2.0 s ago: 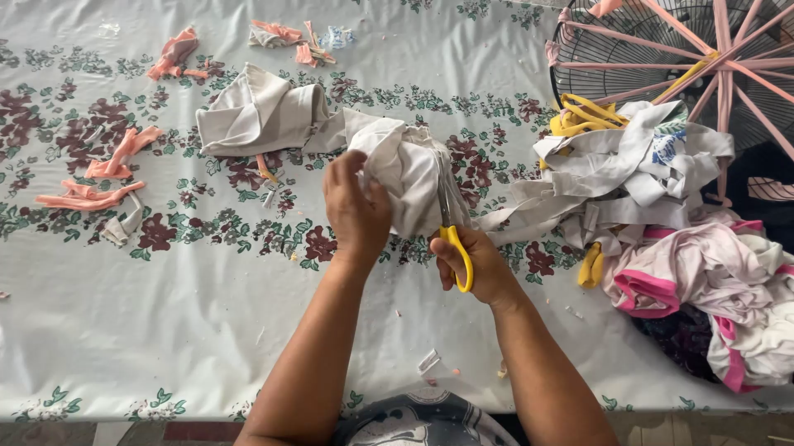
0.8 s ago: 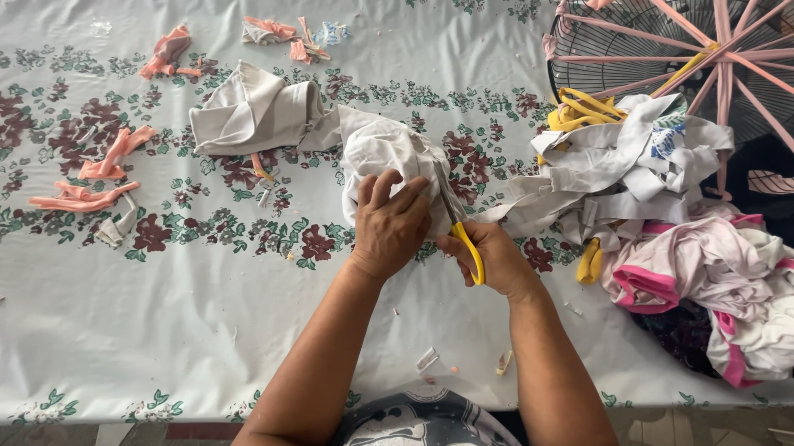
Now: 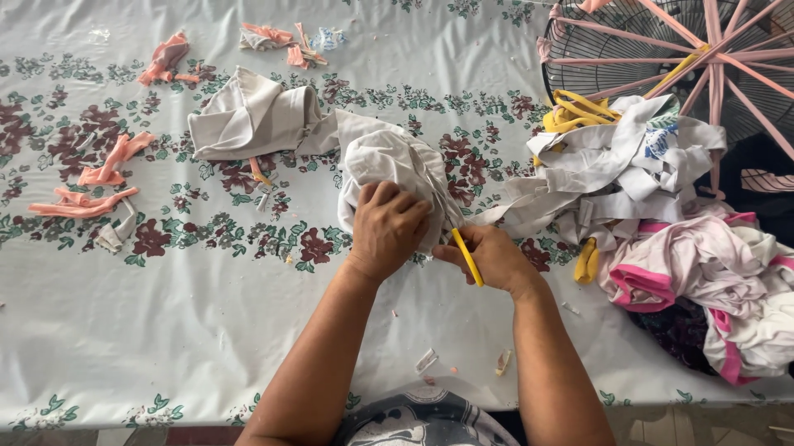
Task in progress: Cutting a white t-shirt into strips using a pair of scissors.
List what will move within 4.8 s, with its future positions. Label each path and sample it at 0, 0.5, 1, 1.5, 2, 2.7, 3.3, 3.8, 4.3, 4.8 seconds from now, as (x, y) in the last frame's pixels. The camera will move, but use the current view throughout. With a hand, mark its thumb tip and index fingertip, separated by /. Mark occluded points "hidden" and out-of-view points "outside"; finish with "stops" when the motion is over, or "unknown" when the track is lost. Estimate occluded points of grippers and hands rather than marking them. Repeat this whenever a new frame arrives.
yellow-handled scissors: (457, 234) (470, 226) (465, 232) (479, 230) (472, 227) (476, 221) (477, 218) stops
white t-shirt with printed logo: (388, 171) (412, 187) (405, 200) (427, 193) (427, 190) (430, 189) (429, 189) (427, 188) (421, 193) (423, 196)
left hand: (426, 206)/(427, 211) (398, 184)/(390, 166) (435, 154)/(420, 160) (438, 184)/(457, 102) (433, 185)/(467, 106) (437, 182)/(473, 100) (443, 171)/(475, 100) (442, 165)/(475, 94) (441, 145)/(473, 71) (461, 139)/(449, 128)
right hand: (438, 252)/(449, 259) (452, 237)/(458, 248) (448, 257)/(452, 252) (468, 256)/(468, 249) (461, 257)/(466, 247) (460, 252)/(469, 243) (458, 244)/(467, 240) (457, 245)/(468, 242) (462, 238)/(468, 238) (460, 236)/(468, 237)

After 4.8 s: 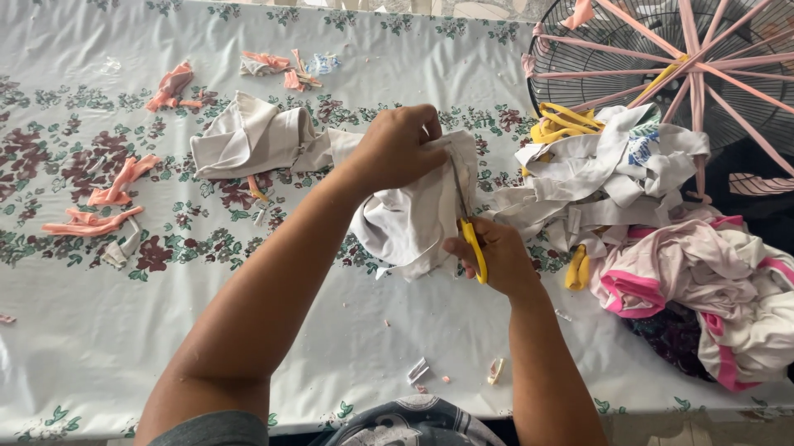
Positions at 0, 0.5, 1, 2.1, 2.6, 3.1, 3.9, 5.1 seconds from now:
yellow-handled scissors: (466, 224) (467, 225) (466, 228) (473, 227) (473, 225) (472, 228) (462, 233) (547, 218)
white t-shirt with printed logo: (412, 208) (413, 212) (411, 216) (410, 229) (404, 234) (405, 241) (408, 236) (430, 223)
left hand: (446, 153)/(435, 143) (441, 147)/(449, 158) (440, 152)/(447, 163) (465, 184)/(460, 185) (465, 188)/(464, 199) (466, 188)/(458, 195) (452, 201)/(445, 211) (452, 189)/(448, 175)
right hand: (450, 247)/(459, 248) (450, 247)/(457, 246) (446, 249)/(451, 248) (451, 241)/(458, 245) (455, 239)/(457, 241) (453, 241)/(454, 244) (438, 252)/(450, 254) (509, 205)/(539, 188)

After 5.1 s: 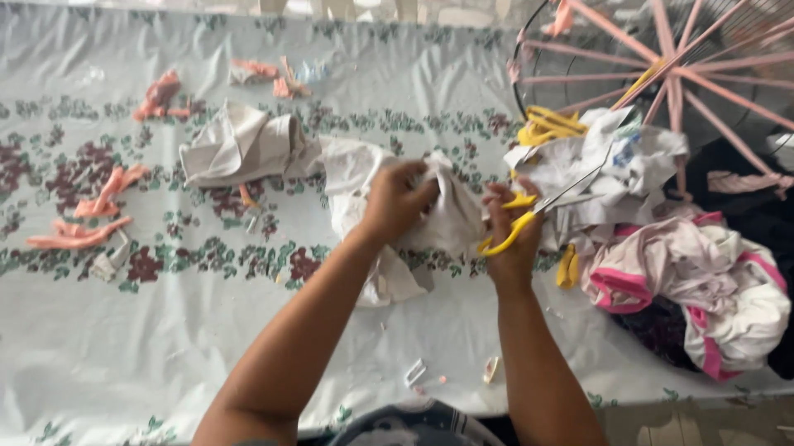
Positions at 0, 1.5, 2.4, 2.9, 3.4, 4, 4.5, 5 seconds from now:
yellow-handled scissors: (531, 213) hidden (571, 208) (671, 154) (710, 136) (475, 264) (485, 212) (467, 204)
white t-shirt with printed logo: (416, 221) (413, 241) (416, 196) (470, 161) (470, 137) (400, 152) (393, 191) (395, 194)
left hand: (437, 186)/(432, 172) (413, 153)/(443, 148) (351, 116)/(363, 90) (350, 47)/(359, 32) (353, 3)/(354, 8) (314, 49)/(303, 11) (331, 193)/(293, 178) (335, 217)/(328, 214)
right hand: (494, 200)/(523, 183) (446, 229)/(465, 202) (526, 201)/(546, 192) (621, 144)/(648, 142) (648, 123)/(688, 126) (439, 292)/(456, 257) (469, 227)/(494, 215) (463, 219)/(473, 212)

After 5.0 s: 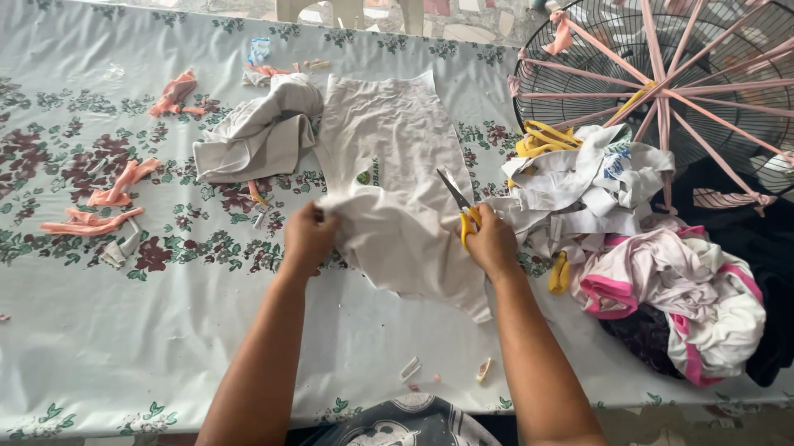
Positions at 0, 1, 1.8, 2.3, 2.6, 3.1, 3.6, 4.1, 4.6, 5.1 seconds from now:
yellow-handled scissors: (465, 211) (472, 194) (470, 194) (443, 258) (433, 262) (433, 252) (435, 254) stops
white t-shirt with printed logo: (397, 198) (373, 166) (374, 155) stops
left hand: (339, 217)/(331, 214) (399, 263)/(409, 272) (404, 196)/(410, 210) (417, 193)/(414, 196) (417, 185)/(413, 188) (425, 207)/(423, 213) (422, 218)/(416, 227) (424, 218)/(414, 235) (425, 224)/(422, 233) (419, 229)/(418, 233)
right hand: (461, 225)/(470, 219) (440, 205)/(459, 201) (444, 209)/(464, 201) (431, 279)/(430, 268) (422, 271)/(416, 268) (414, 263)/(420, 260) (419, 266)/(420, 269) (419, 269)/(427, 283) stops

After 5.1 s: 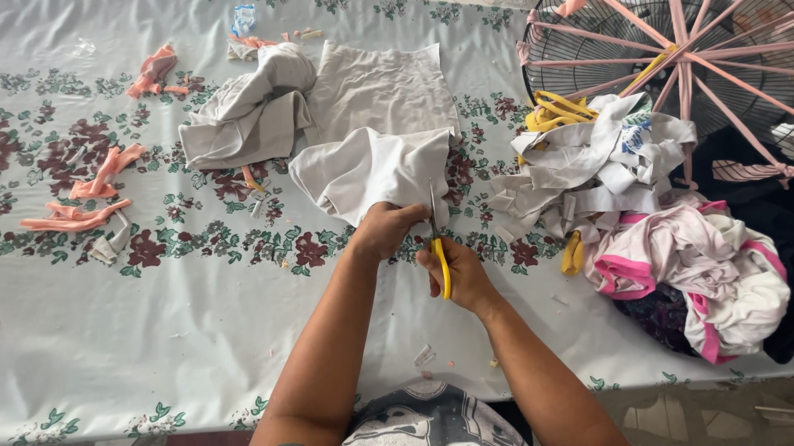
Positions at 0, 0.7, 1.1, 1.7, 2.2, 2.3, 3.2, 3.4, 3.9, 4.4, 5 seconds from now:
yellow-handled scissors: (437, 243) (435, 246) (437, 244) (445, 243) (442, 245) (445, 244) (456, 248) (457, 249) (461, 254) (459, 254) (463, 260)
white t-shirt with printed logo: (376, 136) (378, 136) (379, 136) (379, 142) (379, 142) (380, 140) (383, 144) (383, 144) (390, 148) (389, 151) (391, 156)
left hand: (420, 212)/(419, 215) (418, 199)/(416, 202) (420, 186)/(422, 201) (434, 195)/(438, 221) (435, 194)/(438, 224) (430, 200)/(432, 224) (440, 223)/(439, 245) (443, 223)/(442, 244) (449, 234)/(450, 253) (439, 246)/(440, 260) (448, 250)/(448, 265)
right hand: (420, 252)/(426, 265) (418, 255)/(425, 270) (421, 251)/(423, 266) (427, 244)/(433, 265) (424, 250)/(434, 272) (426, 248)/(435, 272) (439, 242)/(443, 270) (440, 250)/(447, 274) (444, 249)/(450, 276) (442, 244)/(449, 271) (445, 236)/(449, 273)

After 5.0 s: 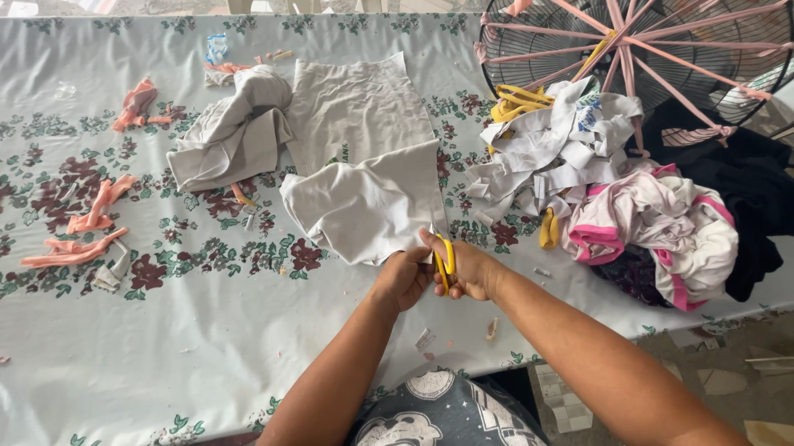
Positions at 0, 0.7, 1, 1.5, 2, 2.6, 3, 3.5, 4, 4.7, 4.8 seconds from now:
yellow-handled scissors: (440, 249) (442, 250) (444, 248) (444, 243) (441, 244) (442, 237) stops
left hand: (427, 243)/(429, 258) (422, 246)/(426, 262) (429, 245)/(430, 263) (426, 251)/(433, 262) (426, 257)/(431, 265) (429, 257)/(440, 264) (431, 263)/(440, 269) (433, 264)/(443, 272) (452, 286)/(447, 305) (461, 291)/(460, 292) (461, 289)/(464, 290)
right hand: (421, 228)/(429, 264) (427, 240)/(432, 267) (425, 227)/(434, 262) (424, 222)/(436, 255) (423, 226)/(432, 253) (422, 216)/(429, 241) (425, 214)/(431, 239) (426, 211)/(431, 238) (429, 213)/(435, 238) stops

